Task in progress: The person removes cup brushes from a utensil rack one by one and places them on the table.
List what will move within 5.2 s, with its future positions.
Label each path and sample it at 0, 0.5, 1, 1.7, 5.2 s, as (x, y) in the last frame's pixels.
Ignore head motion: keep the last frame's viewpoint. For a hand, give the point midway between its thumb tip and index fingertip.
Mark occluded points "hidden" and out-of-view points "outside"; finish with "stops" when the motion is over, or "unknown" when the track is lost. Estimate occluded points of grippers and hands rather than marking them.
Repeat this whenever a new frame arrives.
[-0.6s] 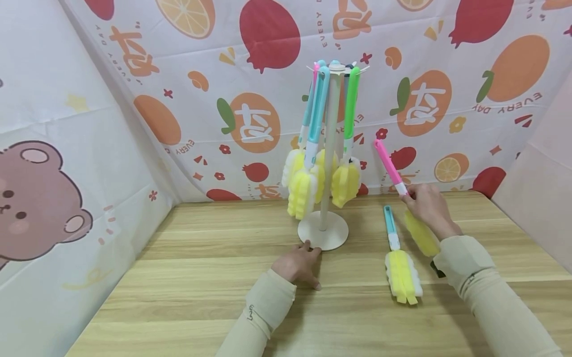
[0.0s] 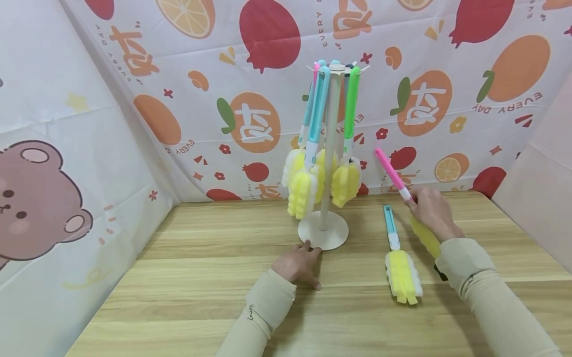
pink-handled yellow sponge brush: (410, 202) (417, 207) (425, 209) (432, 219) hidden
right hand: (394, 202) (400, 206) (408, 211) (414, 221) unknown

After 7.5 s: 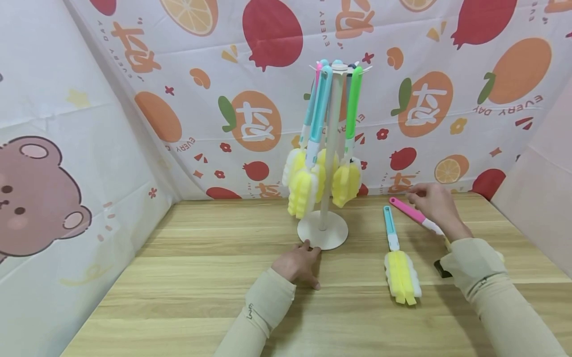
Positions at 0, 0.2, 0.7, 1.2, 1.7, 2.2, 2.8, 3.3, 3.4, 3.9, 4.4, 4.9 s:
right hand: (394, 194) (392, 192) (388, 191) (383, 189) (377, 189) (373, 184) (369, 181) (365, 179) (364, 178) (359, 174) (355, 170) (350, 167)

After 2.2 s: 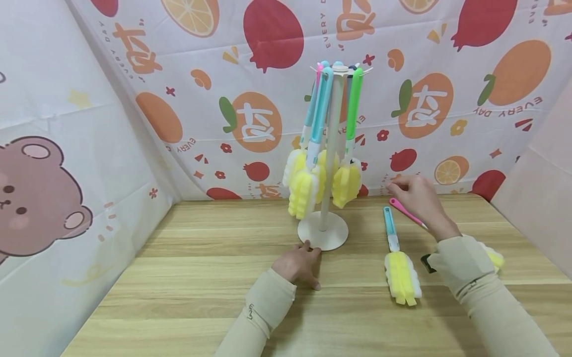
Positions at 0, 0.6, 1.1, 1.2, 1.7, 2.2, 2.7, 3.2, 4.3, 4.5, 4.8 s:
right hand: (374, 185) (370, 182) (365, 180) (364, 179) (360, 175) (355, 171) (351, 168) (347, 162) (334, 154) stops

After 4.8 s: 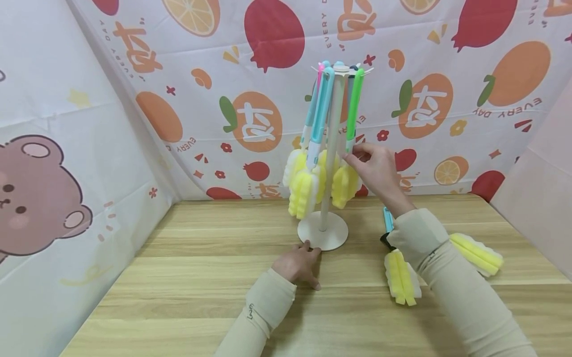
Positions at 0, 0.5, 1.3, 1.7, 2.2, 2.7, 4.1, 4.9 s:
green-handled yellow sponge brush: (350, 139) (352, 140) (353, 142) (355, 144) (360, 144) (364, 143) (373, 148) (379, 157)
right hand: (332, 152) (334, 155) (334, 158) (336, 160) (344, 160) (346, 158) (356, 163) (363, 170)

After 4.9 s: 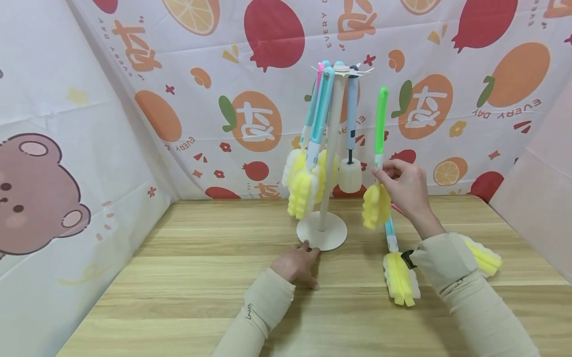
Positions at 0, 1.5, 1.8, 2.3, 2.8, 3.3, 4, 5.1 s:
green-handled yellow sponge brush: (379, 158) (377, 178) (376, 182) (372, 191) (370, 201) (368, 209) (367, 216) (357, 227)
right hand: (362, 170) (361, 184) (360, 187) (360, 196) (356, 205) (354, 210) (354, 216) (344, 221)

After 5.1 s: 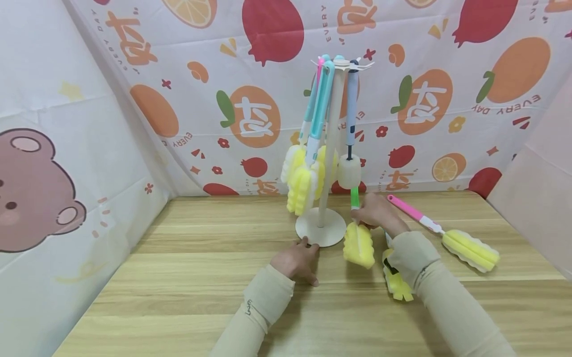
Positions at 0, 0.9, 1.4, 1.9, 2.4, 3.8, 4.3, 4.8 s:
green-handled yellow sponge brush: (357, 223) (354, 235) (353, 243) (351, 247) stops
right hand: (344, 218) (339, 227) (339, 235) (338, 237) (338, 234) (345, 193) (353, 174) (354, 164)

